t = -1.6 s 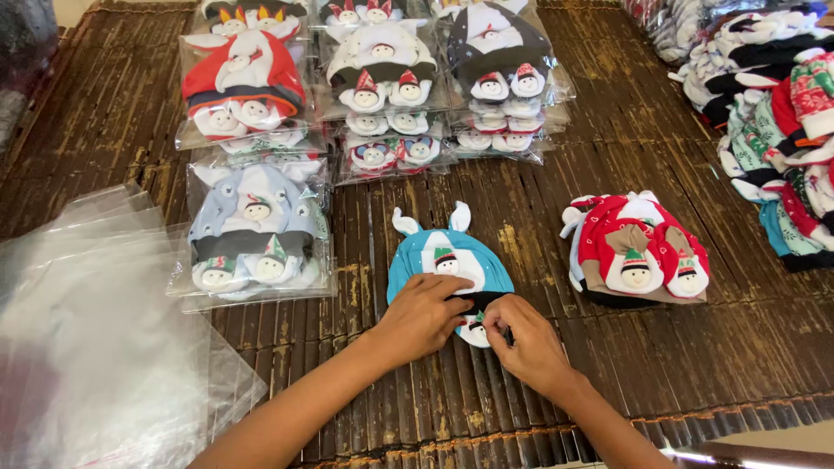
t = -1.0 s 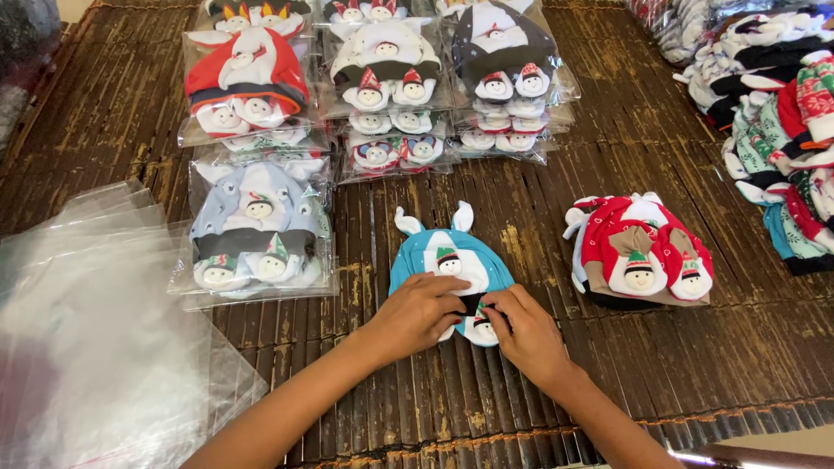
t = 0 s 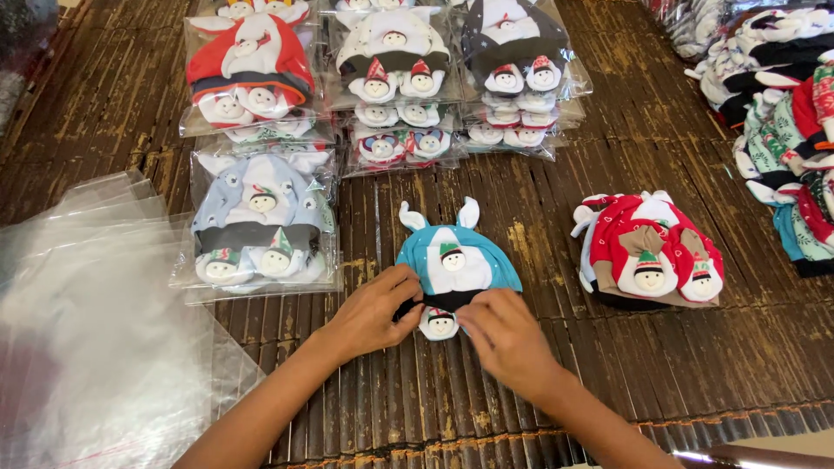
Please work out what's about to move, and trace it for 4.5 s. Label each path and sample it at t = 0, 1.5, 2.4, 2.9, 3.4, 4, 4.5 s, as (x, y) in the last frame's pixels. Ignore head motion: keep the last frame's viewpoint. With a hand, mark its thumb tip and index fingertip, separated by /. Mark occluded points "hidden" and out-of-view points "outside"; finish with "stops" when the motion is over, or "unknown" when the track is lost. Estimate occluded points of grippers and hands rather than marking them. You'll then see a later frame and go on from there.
left hand: (416, 308)/(414, 300) (406, 319)/(407, 325) (415, 313)/(412, 319) (428, 315)/(436, 306) (429, 316)/(436, 304) (429, 313)/(440, 299) (425, 310)/(435, 292)
right hand: (464, 321)/(461, 315) (449, 305)/(455, 303) (495, 284)/(491, 275) (494, 302)/(491, 299) (490, 316)/(491, 311) (489, 295)/(488, 287) (481, 292)/(480, 287)

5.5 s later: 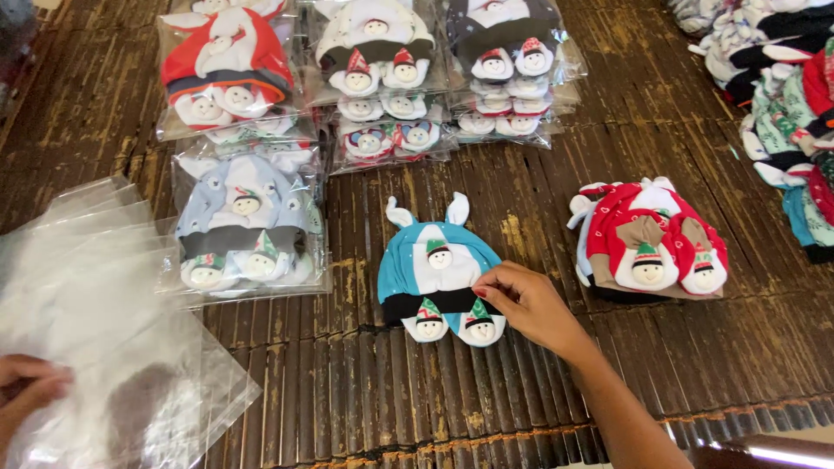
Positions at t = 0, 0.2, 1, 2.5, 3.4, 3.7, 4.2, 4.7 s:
turquoise baby hat with white ears: (439, 264) (442, 264) (443, 267) (450, 271) (464, 312) (461, 313) (468, 307) (467, 307)
turquoise snowman baby bootie: (427, 323) (427, 323) hidden (435, 330) (461, 371) stops
turquoise snowman baby bootie: (480, 326) (480, 326) (480, 326) (491, 336) (516, 372) (511, 369) (505, 366) (510, 371)
clear plastic bag: (104, 352) (107, 344) (408, 265) (406, 230) (414, 234) (410, 239) (414, 229) (418, 232)
left hand: (77, 383)/(79, 373) (40, 369)/(28, 366) (447, 312)/(464, 273) (420, 277)/(430, 248) (443, 258)/(433, 279) (449, 253)/(440, 273) (475, 271)/(479, 244) (444, 271)/(459, 229)
right hand: (482, 295)/(479, 295) (478, 302)/(471, 300) (461, 304)/(456, 284) (459, 279)/(464, 250) (482, 305)/(497, 262) (447, 318)/(435, 285) (440, 304)/(445, 286) (484, 294)/(489, 261)

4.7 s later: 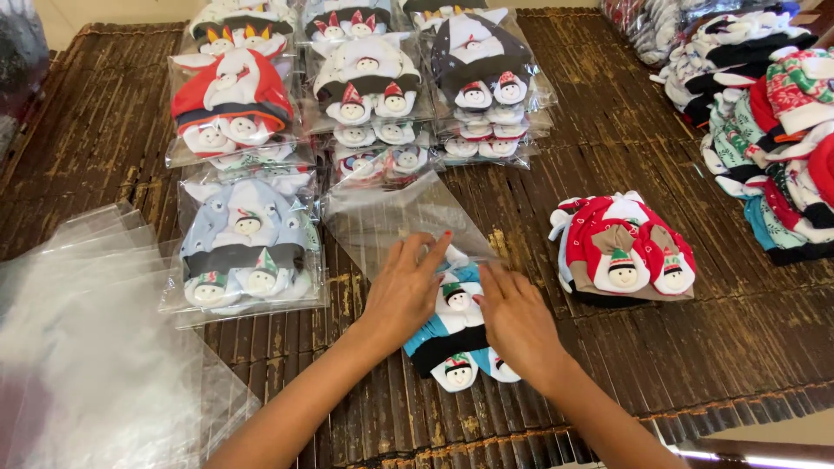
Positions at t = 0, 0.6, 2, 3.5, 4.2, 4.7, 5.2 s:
turquoise baby hat with white ears: (459, 309) (456, 314) (465, 302) (449, 262) (463, 287) (454, 272) (437, 234)
turquoise snowman baby bootie: (455, 370) (455, 376) (458, 369) (452, 322) (455, 358) (436, 318) (419, 283)
turquoise snowman baby bootie: (502, 367) hidden (509, 361) (491, 302) (500, 350) hidden hidden
clear plastic bag: (410, 234) (409, 246) (424, 253) (416, 249) (448, 263) stops
left hand: (436, 276)/(448, 236) (432, 278)/(442, 249) (454, 311)/(460, 275) (471, 270)/(483, 236) (491, 316)/(507, 284) (485, 318)/(509, 296) (487, 317)/(513, 291)
right hand: (475, 298)/(479, 267) (448, 318)/(444, 290) (501, 324)/(516, 317) (488, 272)/(485, 266) (536, 342)/(534, 324) (458, 354)/(460, 324) (433, 298)/(431, 256)

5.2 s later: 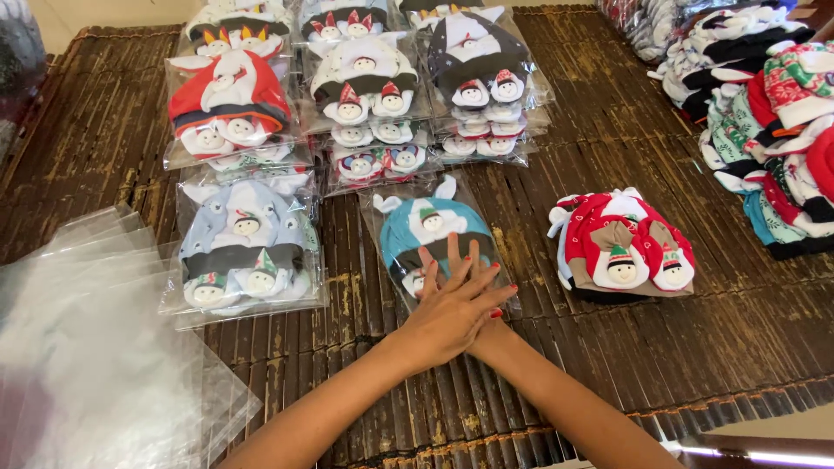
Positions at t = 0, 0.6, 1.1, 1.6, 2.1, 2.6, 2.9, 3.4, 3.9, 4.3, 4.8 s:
turquoise snowman baby bootie: (417, 281) (419, 292) (425, 295) (426, 297) (423, 295) (420, 294) (422, 296) (417, 292) (417, 294) (417, 294) (410, 261)
turquoise snowman baby bootie: hidden hidden (471, 291) (474, 289) (478, 284) (477, 283) (478, 285) (464, 293) (463, 295) (463, 298) (464, 265)
clear plastic bag: (439, 261) (446, 278) (448, 286) (450, 286) (452, 283) (449, 280) (452, 282) (444, 284) (442, 285) (445, 285) (439, 252)
left hand: (485, 315)/(510, 289) (499, 360)/(518, 321) (389, 293)/(380, 264) (398, 309)/(388, 265) (401, 315)/(406, 265) (395, 316)/(410, 270) (394, 318)/(410, 270) (386, 306)/(381, 262) (379, 317)/(365, 286) (384, 319)/(381, 317) (372, 289)/(374, 293)
right hand: (430, 297)/(429, 255) (461, 331)/(455, 281) (458, 373)/(461, 322) (440, 351)/(446, 298) (423, 332)/(428, 289) (429, 338)/(433, 285) (424, 330)/(434, 276) (539, 320)/(530, 328) (515, 294)/(511, 301) (512, 297)/(513, 310) (520, 270)/(513, 272)

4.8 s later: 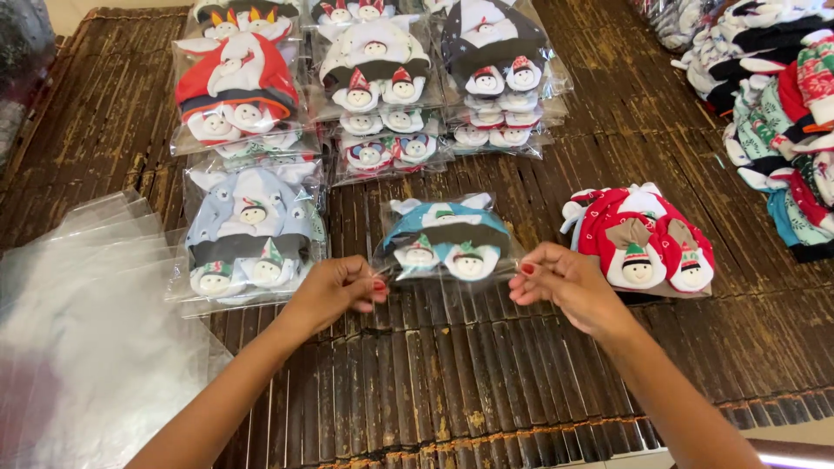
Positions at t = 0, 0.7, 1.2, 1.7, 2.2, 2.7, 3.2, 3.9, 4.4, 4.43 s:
turquoise baby hat with white ears: (444, 225) (450, 236) (452, 239) (282, 201) (248, 205) (254, 204) (249, 164) (247, 174) (254, 186) (256, 186)
turquoise snowman baby bootie: (416, 255) (416, 277) (424, 282) (252, 270) hidden hidden hidden hidden hidden hidden
turquoise snowman baby bootie: (470, 261) (460, 291) (471, 294) (312, 269) (281, 264) (283, 266) hidden hidden (266, 237) (264, 237)
clear plastic bag: (446, 248) (447, 256) (450, 256) (281, 222) (249, 222) (253, 222) (249, 184) (246, 193) stops
left hand: (377, 283)/(379, 287) (383, 272)/(371, 261) (411, 267)/(400, 242) (235, 252)/(209, 223) (273, 322)/(257, 249) (243, 295)/(307, 253) (239, 248)/(293, 215) (275, 270)/(291, 221) (269, 165)/(252, 133) (270, 165)/(254, 135)
right hand: (527, 267)/(520, 269) (514, 286)/(515, 277) (503, 287)/(510, 262) (358, 260)/(350, 223) (322, 271)/(319, 227) (312, 299)/(290, 243) (306, 253)/(284, 198) (300, 265)/(282, 203) (425, 314)/(412, 285) (447, 309)/(435, 281)

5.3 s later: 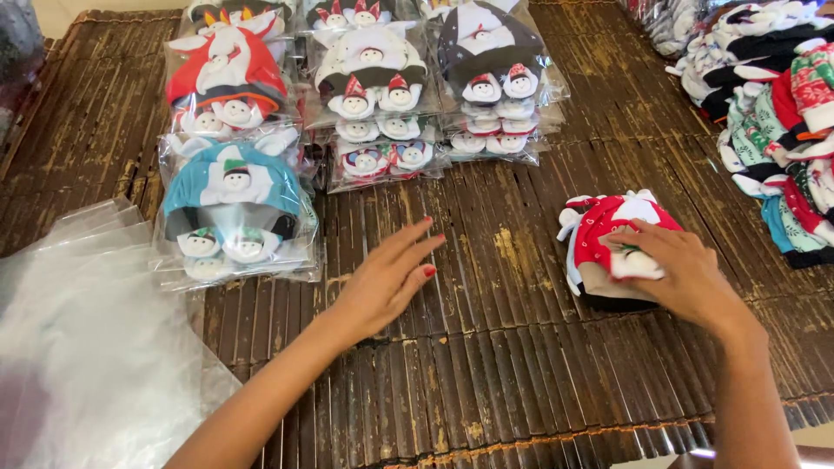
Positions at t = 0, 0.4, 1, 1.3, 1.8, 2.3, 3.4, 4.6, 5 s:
red baby hat with white ears: (628, 234) (628, 214) (439, 277) (441, 276) (443, 277) (442, 269) (437, 272) (436, 278) (437, 281)
red snowman baby bootie: (633, 258) (550, 286) (423, 329) (424, 326) stops
red snowman baby bootie: hidden hidden (472, 298) (475, 310) (474, 315) (473, 304) (475, 307) (522, 274) (522, 274)
left hand: (428, 268)/(439, 236) (419, 276)/(430, 262) (409, 265)/(407, 248) (420, 284)/(413, 245) (411, 278)/(415, 249) (395, 272)/(420, 253) (388, 281)/(408, 255) (394, 266)/(397, 237) (411, 258)/(390, 223)
right hand: (632, 287)/(612, 239) (651, 251)/(650, 225) (425, 354)/(415, 309) (485, 267)/(476, 257) (470, 266)/(468, 242) (484, 267)/(460, 251) (478, 283)/(477, 274) (433, 304)/(430, 261) (453, 292)/(441, 260)

